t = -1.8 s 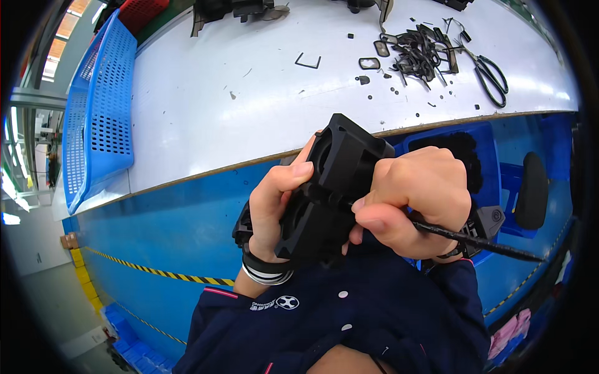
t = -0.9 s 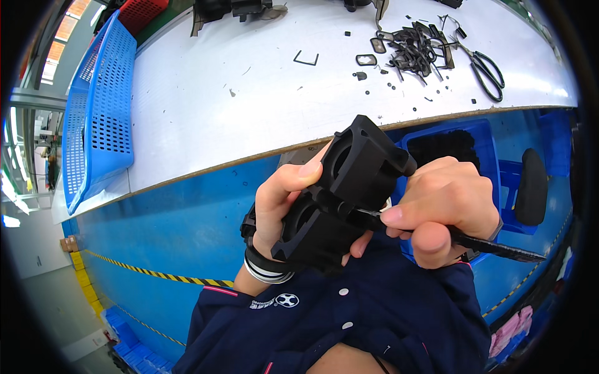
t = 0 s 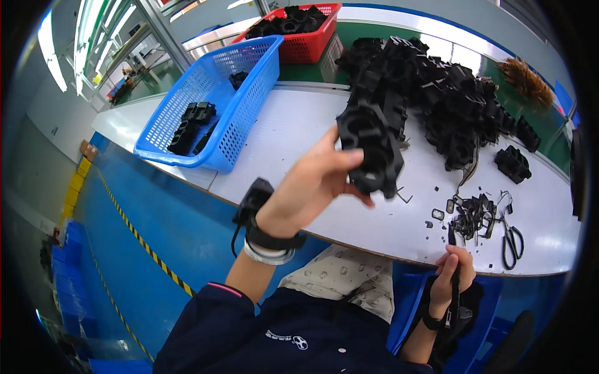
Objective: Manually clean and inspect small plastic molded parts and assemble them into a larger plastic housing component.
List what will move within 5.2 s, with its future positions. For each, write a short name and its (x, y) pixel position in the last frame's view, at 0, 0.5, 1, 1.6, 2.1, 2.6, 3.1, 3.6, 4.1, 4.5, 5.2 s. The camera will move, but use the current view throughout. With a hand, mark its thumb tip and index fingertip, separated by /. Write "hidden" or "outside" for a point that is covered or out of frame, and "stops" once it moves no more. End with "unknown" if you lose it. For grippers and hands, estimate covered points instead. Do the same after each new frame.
black molded plastic housing: (371, 150) (313, 6) (321, 3) (321, 3) hidden hidden hidden hidden hidden hidden hidden
black molded plastic housing: (363, 93) (363, 93) (363, 93) (352, 97) (352, 174) (396, 263) (367, 262) (384, 248) (389, 240) (390, 258) (390, 255)
black tape-wrapped trimming knife: (455, 276) (446, 281) (447, 279) (449, 277) (463, 278) (440, 305) (418, 292) (428, 298) (447, 286) (431, 298) (434, 299)
left hand: (356, 151)/(368, 124) outside (351, 43)/(339, 41) (366, 74)/(345, 65) (368, 194)/(351, 130) (396, 278)/(413, 234) (370, 281)/(388, 240) (380, 262)/(399, 226) (387, 253)/(402, 217) (392, 269)/(411, 233) (392, 262)/(402, 233)
right hand: (452, 253)/(449, 248) (441, 257)/(437, 254) (442, 254)/(439, 252) (444, 250)/(442, 247) (450, 252)/(456, 240) (423, 309)/(432, 285) (382, 277)/(401, 275) (407, 263)/(415, 273) (431, 269)/(445, 256) (404, 298)/(428, 274) (417, 278)/(429, 262)

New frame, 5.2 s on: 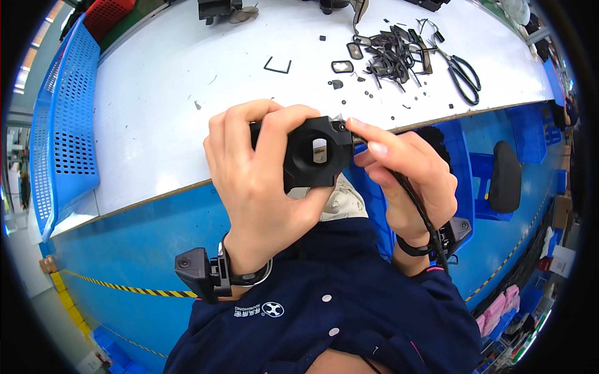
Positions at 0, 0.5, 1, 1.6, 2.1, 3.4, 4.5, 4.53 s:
black molded plastic housing: (309, 152) (257, 140) (252, 130) (230, 166) (229, 165) (210, 154) (218, 158) (219, 158)
black tape-wrapped trimming knife: (412, 194) (453, 127) (444, 102) (417, 131) (331, 217) (437, 99) (336, 193) (336, 193)
left hand: (318, 160)/(304, 116) (314, 147)/(235, 111) (293, 147)/(229, 75) (234, 219)/(241, 126) (236, 208)/(247, 122) (198, 181)/(228, 99) (233, 208)/(235, 129) (235, 209)/(235, 130)
right hand: (366, 172)/(370, 140) (430, 78)/(431, 56) (382, 55)/(384, 39) (358, 122)/(362, 90) (286, 218)/(275, 189) (397, 58)/(390, 36) (289, 204)/(270, 170) (289, 205)/(271, 172)

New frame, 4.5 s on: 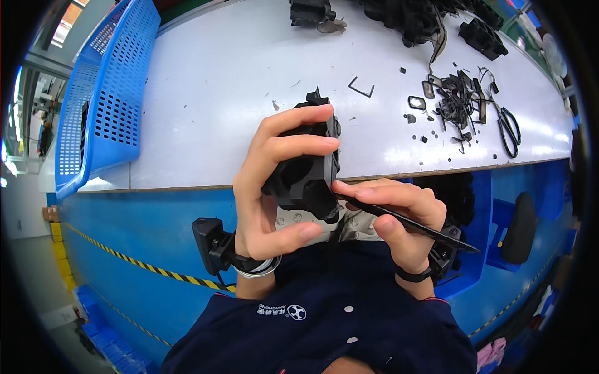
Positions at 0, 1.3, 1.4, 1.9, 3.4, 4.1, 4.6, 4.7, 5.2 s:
black molded plastic housing: (306, 166) (286, 154) (288, 156) (295, 156) (306, 193) (333, 196) (365, 209) (363, 204) (320, 171)
black tape-wrapped trimming knife: (405, 221) (461, 159) (505, 153) (393, 187) (442, 199) (432, 203) (414, 211) (419, 208) (417, 207)
left hand: (311, 219)/(328, 144) (288, 207)/(281, 143) (286, 204)/(268, 131) (290, 204)/(266, 107) (311, 257)/(313, 210) (330, 257)/(313, 190) (362, 263)/(385, 230) (362, 256)/(389, 226) (377, 224)/(345, 199)
right hand: (358, 224)/(353, 191) (436, 116)/(439, 96) (472, 99)/(472, 86) (336, 177)/(338, 141) (362, 211)/(364, 221) (380, 211)/(373, 227) (347, 254)/(360, 262) (352, 246)/(362, 261) (363, 205)/(346, 225)

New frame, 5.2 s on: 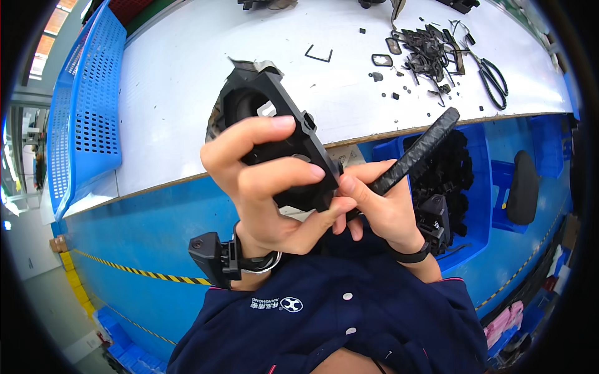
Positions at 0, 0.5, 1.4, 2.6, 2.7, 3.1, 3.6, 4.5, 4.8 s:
black molded plastic housing: (276, 140) (267, 118) (268, 121) (269, 117) (270, 116) (265, 117) (281, 107) (296, 127) (279, 123)
black tape-wrapped trimming knife: (398, 168) (442, 146) (407, 178) (390, 178) (423, 145) (476, 127) (418, 174) (393, 179) (416, 172)
left hand: (351, 191)/(304, 166) (321, 158)/(283, 125) (305, 154)/(285, 134) (293, 150)/(287, 148) (287, 135)/(280, 135) (318, 158)/(279, 111) (273, 163)/(234, 100) (263, 179)/(257, 109) (259, 174)/(237, 120)
right hand: (336, 174)/(324, 197) (385, 123)/(376, 110) (347, 178)/(342, 164) (349, 136)/(347, 115) (379, 101)/(387, 74) (457, 80)/(434, 56) (385, 192)/(373, 140) (334, 201)/(318, 169) (376, 140)/(375, 114)

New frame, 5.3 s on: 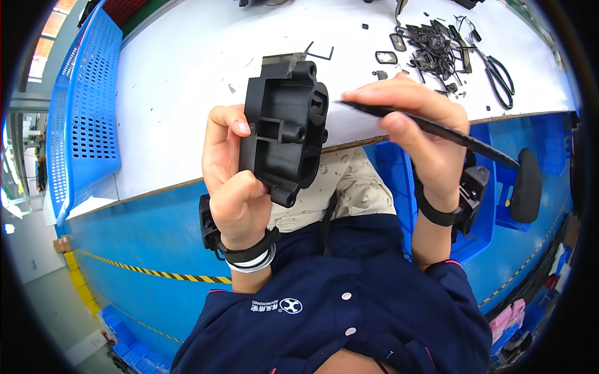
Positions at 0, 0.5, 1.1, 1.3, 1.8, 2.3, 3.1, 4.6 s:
black molded plastic housing: (285, 131) (294, 139) (298, 107) (295, 112) (297, 108) (301, 108) (310, 125) (306, 131)
black tape-wrapped trimming knife: (431, 126) (425, 139) (483, 115) (474, 116) (426, 131) (430, 130) (431, 158) (422, 185)
left hand: (251, 185)/(234, 127) (254, 189)/(245, 132) (273, 174)/(314, 149) (298, 142)/(301, 105) (312, 124)/(308, 104) (310, 128)/(309, 108) (312, 154)/(310, 134) (308, 175)/(299, 152)
right hand: (385, 117)/(365, 95) (352, 143)/(340, 122) (436, 69)/(438, 51) (419, 83)/(420, 59) (368, 123)/(360, 80) (374, 123)/(368, 88) (394, 190)/(378, 124) (384, 210)/(371, 144)

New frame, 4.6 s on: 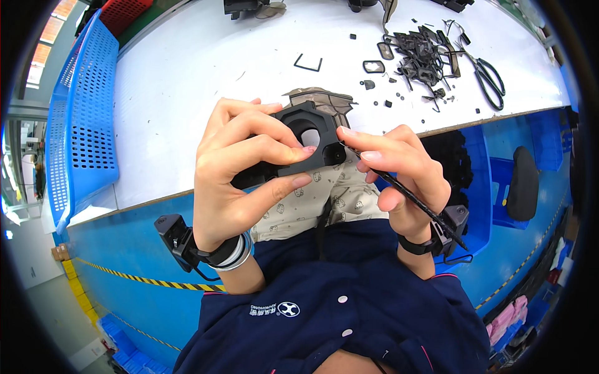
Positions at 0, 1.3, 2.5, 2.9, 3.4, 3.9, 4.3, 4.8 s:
black molded plastic housing: (295, 142) (291, 135) (297, 186) (293, 190) (288, 195) (288, 198) (292, 184) (255, 173)
black tape-wrapped trimming knife: (407, 192) (424, 159) (450, 97) (418, 176) (410, 175) (409, 158) (411, 126) (510, 108)
left hand: (299, 184)/(289, 163) (303, 171)/(296, 150) (272, 223)/(295, 221) (267, 228)/(284, 227) (256, 232)/(270, 229) (258, 234)/(262, 227) (263, 218)/(259, 212) (252, 222)/(230, 209)
right hand: (370, 217)/(357, 154) (389, 110)/(393, 84) (395, 87)/(378, 63) (356, 205)/(337, 172) (360, 209)/(340, 172) (343, 167)/(329, 149) (362, 113)/(343, 112) (477, 51)/(461, 31)

